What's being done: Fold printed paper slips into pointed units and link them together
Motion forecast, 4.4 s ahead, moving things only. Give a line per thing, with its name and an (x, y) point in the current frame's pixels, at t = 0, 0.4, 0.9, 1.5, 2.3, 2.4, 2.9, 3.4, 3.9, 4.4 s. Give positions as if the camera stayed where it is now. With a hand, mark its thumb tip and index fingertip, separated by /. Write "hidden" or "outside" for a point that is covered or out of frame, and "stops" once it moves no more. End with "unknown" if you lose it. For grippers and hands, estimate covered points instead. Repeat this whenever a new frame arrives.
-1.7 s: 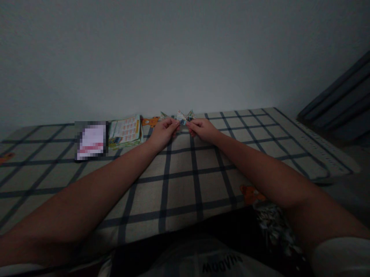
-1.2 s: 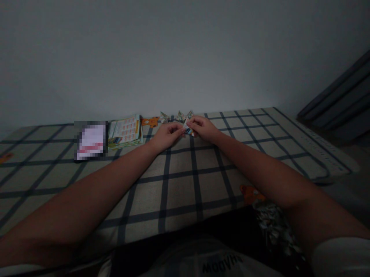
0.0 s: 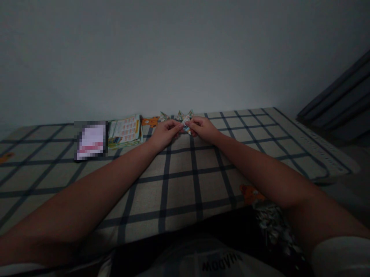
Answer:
folded printed paper unit: (186, 125) (184, 124) (182, 119) (182, 119) (183, 120) (183, 120) (185, 124) (187, 127) (183, 123) (183, 123)
left hand: (186, 125)/(182, 130) (184, 122)/(179, 128) (183, 121)/(177, 126) (182, 120)/(178, 126) (184, 122)/(180, 127) (184, 122)/(180, 127) (186, 126)/(182, 131) (187, 126)/(183, 131) (183, 121)/(183, 124) (188, 131)/(186, 121)
right hand: (183, 122)/(191, 131) (183, 124)/(189, 131) (183, 126)/(187, 134) (183, 126)/(186, 134) (184, 126)/(188, 133) (184, 125)/(189, 133) (186, 123)/(191, 131) (184, 121)/(191, 129) (183, 122)/(186, 125) (184, 126)/(185, 126)

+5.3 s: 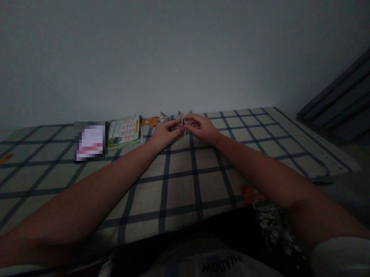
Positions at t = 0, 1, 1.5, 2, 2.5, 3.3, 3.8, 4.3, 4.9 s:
left hand: (185, 130)/(185, 121) (187, 131)/(184, 117) (188, 128)/(184, 130) (189, 131)/(185, 133) (187, 129)/(183, 135) (189, 132)/(188, 138) (187, 129)/(183, 134) (188, 130)/(184, 134) (182, 131)/(179, 135)
right hand: (185, 128)/(181, 121) (187, 126)/(181, 118) (185, 125)/(183, 119) (183, 127)/(187, 126) (181, 123)/(191, 126) (181, 121)/(186, 131) (182, 120)/(187, 129) (183, 119)/(189, 126) (181, 124)/(190, 130)

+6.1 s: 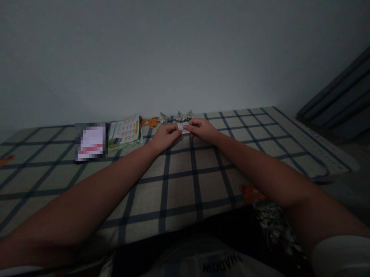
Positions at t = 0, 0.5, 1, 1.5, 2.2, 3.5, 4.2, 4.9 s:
left hand: (182, 132)/(179, 139) (183, 132)/(179, 138) (184, 132)/(184, 137) (185, 132)/(182, 136) (184, 125)/(183, 126) (180, 120)/(176, 122) (177, 123)/(171, 120) (182, 127)/(176, 119)
right hand: (181, 127)/(189, 132) (181, 128)/(189, 133) (181, 122)/(190, 129) (181, 123)/(191, 129) (183, 125)/(186, 125) (185, 119)/(187, 119) (187, 118)/(189, 117) (185, 122)/(184, 121)

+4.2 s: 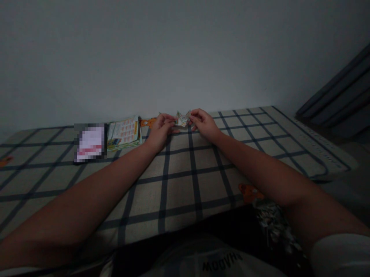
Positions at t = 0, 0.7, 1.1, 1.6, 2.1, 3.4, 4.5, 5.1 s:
left hand: (176, 123)/(171, 120) (181, 127)/(175, 119) (181, 124)/(178, 123) (185, 130)/(183, 129) (182, 125)/(176, 115) (182, 124)/(177, 115) (187, 126)/(185, 133) (184, 125)/(184, 129)
right hand: (186, 117)/(188, 117) (185, 122)/(184, 121) (184, 119)/(186, 120) (185, 117)/(188, 118) (186, 114)/(190, 116) (184, 120)/(188, 122) (181, 125)/(185, 127) (183, 124)/(183, 124)

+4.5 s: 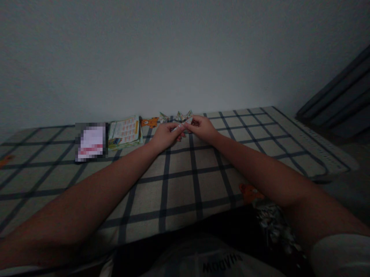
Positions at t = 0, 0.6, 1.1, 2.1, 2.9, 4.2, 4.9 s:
left hand: (188, 126)/(186, 133) (185, 125)/(185, 129) (185, 123)/(185, 124) (182, 122)/(183, 118) (185, 128)/(186, 120) (182, 129)/(182, 119) (179, 129)/(181, 121)
right hand: (182, 125)/(186, 127) (184, 124)/(184, 123) (184, 119)/(187, 120) (186, 111)/(188, 120) (186, 123)/(180, 116) (185, 128)/(185, 130) (186, 129)/(187, 132)

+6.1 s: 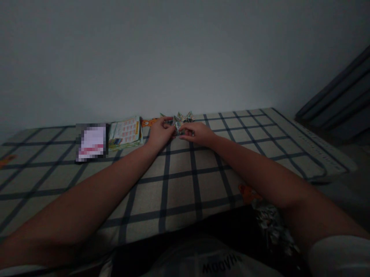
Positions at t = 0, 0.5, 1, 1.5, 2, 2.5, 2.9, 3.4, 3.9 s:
folded printed paper unit: (177, 126) (177, 126) (182, 122) (197, 117) stops
left hand: (174, 128)/(173, 120) (176, 129)/(175, 120) (176, 125)/(176, 119) (177, 126)/(178, 121) (178, 127)/(178, 122) (180, 130)/(183, 125) (179, 133)/(183, 130) (147, 143)/(135, 142) (144, 129)/(138, 134)
right hand: (180, 138)/(179, 133) (183, 136)/(178, 133) (189, 126)/(188, 125) (202, 122)/(200, 120) (202, 122)/(199, 119) (194, 125)/(194, 125) (189, 135)/(188, 135) stops

